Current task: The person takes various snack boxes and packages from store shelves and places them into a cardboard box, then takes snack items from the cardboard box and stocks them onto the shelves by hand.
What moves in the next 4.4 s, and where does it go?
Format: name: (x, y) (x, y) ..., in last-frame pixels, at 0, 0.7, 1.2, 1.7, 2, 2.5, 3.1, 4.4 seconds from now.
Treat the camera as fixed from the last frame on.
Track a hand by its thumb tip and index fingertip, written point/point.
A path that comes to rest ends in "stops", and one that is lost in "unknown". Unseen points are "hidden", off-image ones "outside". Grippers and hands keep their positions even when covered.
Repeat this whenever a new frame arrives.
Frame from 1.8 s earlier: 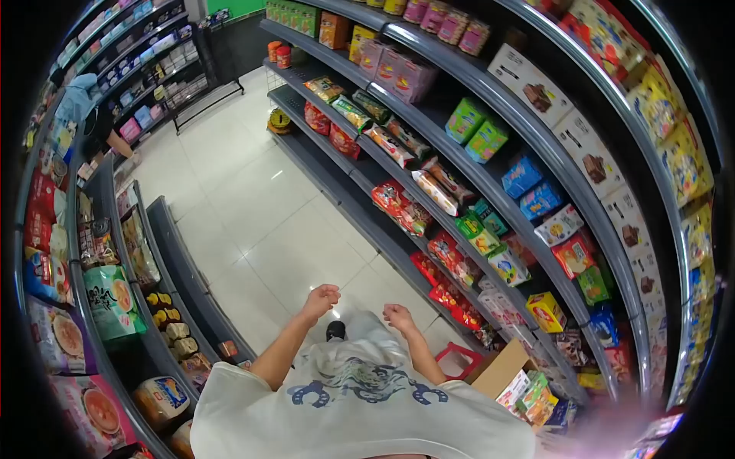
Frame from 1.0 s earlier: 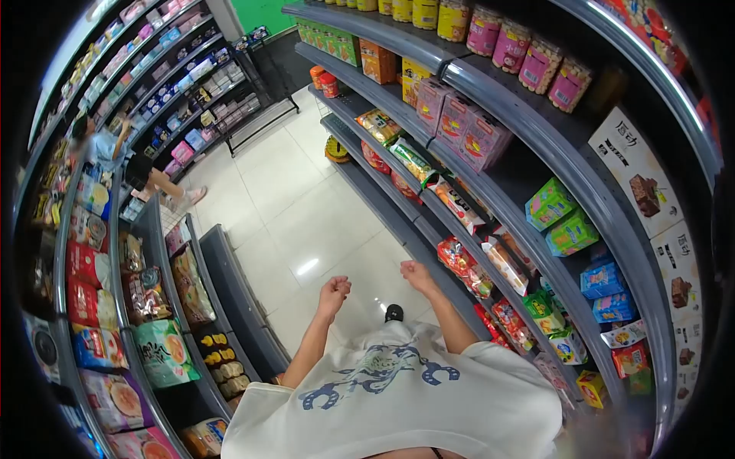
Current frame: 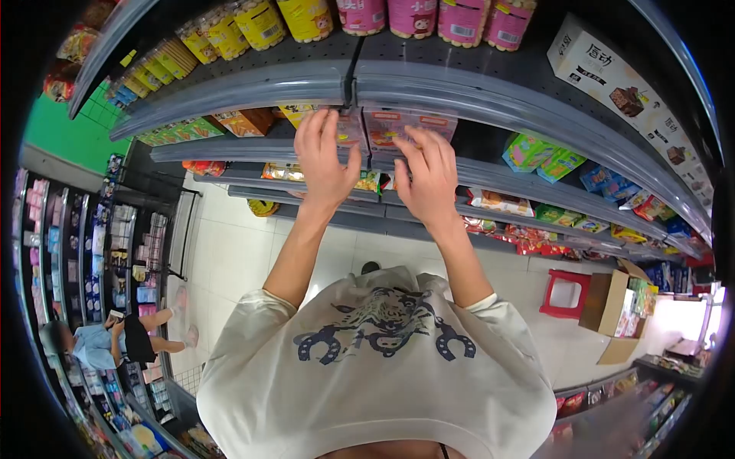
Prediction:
pink snack box: (343, 129) (349, 128) (346, 159) (364, 212) (377, 234) (367, 254) (356, 255) (420, 310)
pink snack box: (386, 130) (382, 128) (380, 162) (403, 187) (403, 213) (391, 245) (377, 242) (446, 305)
pink snack box: (434, 130) (434, 130) (434, 130) (434, 130) (434, 130) (434, 130) (431, 133) (460, 316)
left hand: (353, 146)/(336, 113) (346, 139)/(334, 115) (334, 169)/(334, 148) (357, 203)/(336, 151) (364, 204)/(367, 175) (359, 222)/(365, 206) (347, 225)/(348, 207) (441, 299)/(443, 269)
right hand: (401, 163)/(401, 140) (382, 143)/(378, 117) (380, 174)/(371, 162) (385, 191)/(406, 163) (390, 198)/(402, 173) (426, 173)/(453, 154) (421, 144)/(444, 116) (467, 305)/(479, 286)

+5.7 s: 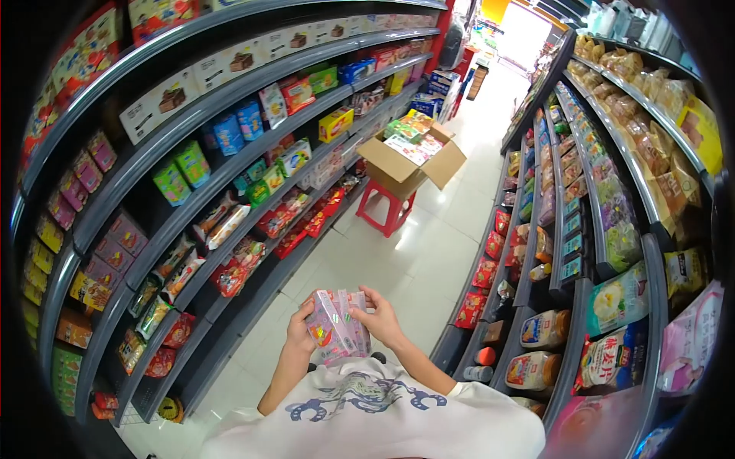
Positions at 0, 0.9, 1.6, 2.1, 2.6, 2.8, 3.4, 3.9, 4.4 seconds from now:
pink snack box: (323, 326) (422, 294) (419, 218) (430, 215) (427, 187) (440, 182) (445, 166) (432, 138) (410, 141)
pink snack box: (341, 324) (438, 293) (436, 215) (443, 212) (439, 184) (449, 178) (454, 162) (440, 132) (413, 135)
pink snack box: (357, 324) (448, 297) (445, 224) (450, 222) (446, 190) (455, 183) (459, 166) (448, 145) (438, 141)
left hand: (311, 302)/(320, 291) (419, 268)/(426, 266) (421, 199)/(431, 201) (431, 198)/(438, 201) (421, 170)/(426, 172) (437, 163)/(440, 165) (443, 153)/(447, 158) (430, 132)/(435, 137) (405, 135)/(407, 139)
right hand: (351, 311)/(361, 287) (446, 293)/(455, 279) (441, 217)/(459, 216) (447, 215)/(464, 217) (444, 184)/(450, 184) (453, 180)/(455, 181) (456, 166)/(456, 168) (447, 143)/(452, 146) (438, 136)/(437, 137)

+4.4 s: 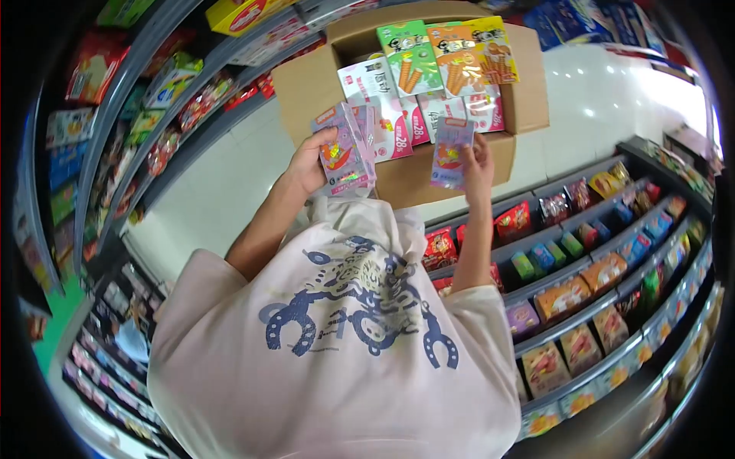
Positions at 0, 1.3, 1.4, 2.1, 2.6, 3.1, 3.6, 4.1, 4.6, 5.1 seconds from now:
pink snack box: (340, 150) (368, 175) (374, 175) (407, 160) (378, 159) (395, 171) (408, 154) (425, 129) (422, 124) (422, 124)
pink snack box: (364, 135) (386, 155) (392, 155) (424, 143) (426, 127) (422, 121) (428, 118) hidden hidden hidden
pink snack box: (451, 153) (421, 121) (421, 121) (423, 114) hidden hidden hidden hidden hidden hidden
left hand: (335, 131)/(354, 128) (355, 160)/(366, 150) (361, 159)/(371, 149) (405, 145)/(405, 136) (375, 145)/(371, 135) (394, 157)/(390, 146) (409, 139)/(403, 129) (397, 153)/(388, 142) (402, 163)/(399, 154) (388, 180)/(383, 169)
right hand: (463, 146)/(472, 133) (430, 123)/(434, 104) (430, 124)/(434, 103) (434, 141)/(426, 138) (439, 120)/(440, 113) (430, 118)/(437, 101) (427, 151)/(424, 141) (439, 131)/(441, 118) (435, 134)/(442, 118) (440, 139)/(442, 127)

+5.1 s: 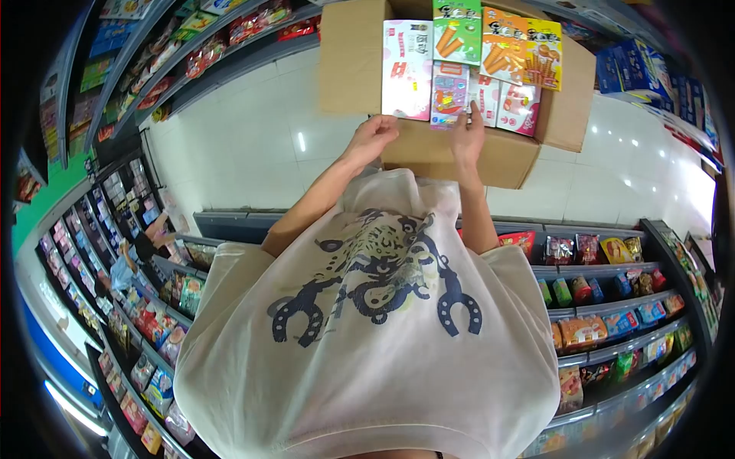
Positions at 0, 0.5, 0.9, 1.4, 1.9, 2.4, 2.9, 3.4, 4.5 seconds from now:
green hexagonal snack box: hidden hidden hidden hidden (95, 71) (95, 71) (95, 71) (91, 77) (88, 85)
left hand: (395, 133)/(395, 123) (363, 151)/(367, 138) (282, 180)/(285, 169) (257, 195)/(259, 192) (211, 183)/(213, 180) (216, 196)/(219, 194) (103, 111)/(94, 108) (82, 95)/(69, 96) (85, 97)/(73, 94)
right hand: (463, 116)/(470, 106) (456, 134)/(472, 125) (409, 150)/(427, 139) (302, 168)/(311, 160) (221, 144)/(226, 135) (179, 129)/(182, 121) (96, 106)/(94, 96) (85, 94)/(77, 80) (83, 102)/(71, 96)

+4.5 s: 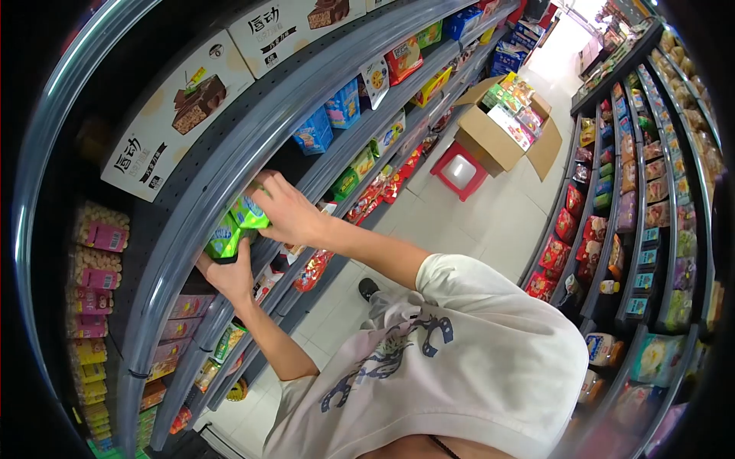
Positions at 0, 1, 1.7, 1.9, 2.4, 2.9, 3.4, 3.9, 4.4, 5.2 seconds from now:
green hexagonal snack box: (224, 238) (527, 220) (497, 90) (497, 87) (507, 93) (498, 96) (501, 100) (499, 103) (495, 97) (492, 98)
green hexagonal snack box: (250, 210) (550, 234) (547, 153) (551, 144) (553, 139) (546, 138) (541, 134) (537, 134) (531, 131) (509, 111)
left hand: (242, 239)/(194, 232) (537, 235)/(535, 203) (506, 94)/(495, 73) (504, 90)/(497, 72) (511, 97)/(514, 84) (505, 99)/(497, 79) (501, 104)/(503, 87) (491, 101)/(505, 90) (498, 102)/(487, 88) (493, 102)/(480, 90)
right hand: (263, 227)/(245, 189) (557, 242)/(574, 222) (553, 150)/(566, 141) (556, 139)/(568, 133) (559, 134)/(569, 130) (553, 132)/(562, 129) (546, 127)/(556, 125) (545, 126)/(555, 129) (539, 121)/(548, 126) (516, 101)/(526, 106)

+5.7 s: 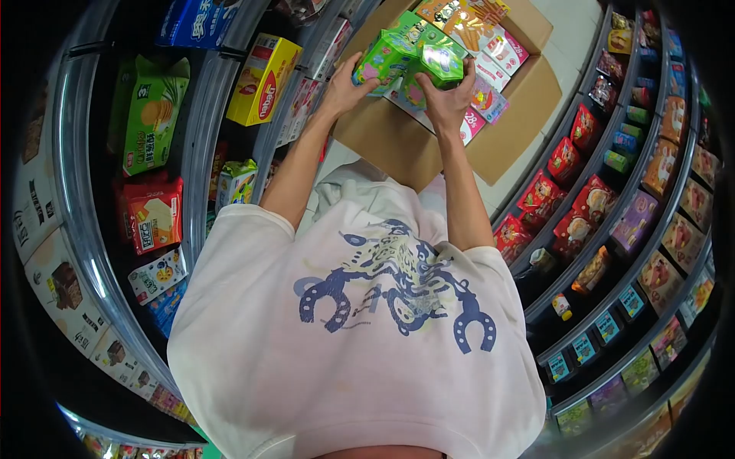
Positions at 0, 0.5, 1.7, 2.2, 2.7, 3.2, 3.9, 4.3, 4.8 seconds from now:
green hexagonal snack box: (433, 67) (432, 84) (393, 276) (283, 347) (187, 359) (176, 335) (177, 338) (177, 340) (186, 370)
left hand: (378, 83)/(358, 53) (377, 86)/(357, 53) (408, 305)/(364, 277) (304, 348)/(262, 338) (193, 357)/(181, 362) (179, 335)/(168, 335) (179, 338)/(168, 339) (180, 339)/(169, 341) (185, 351)/(169, 359)
right hand: (417, 75)/(472, 62) (424, 85)/(463, 72) (401, 266)/(398, 233) (315, 337)/(297, 318) (301, 327)/(295, 314) (295, 321)/(292, 307) (293, 319)/(289, 305) (300, 316)/(298, 301) (291, 323)/(286, 310)

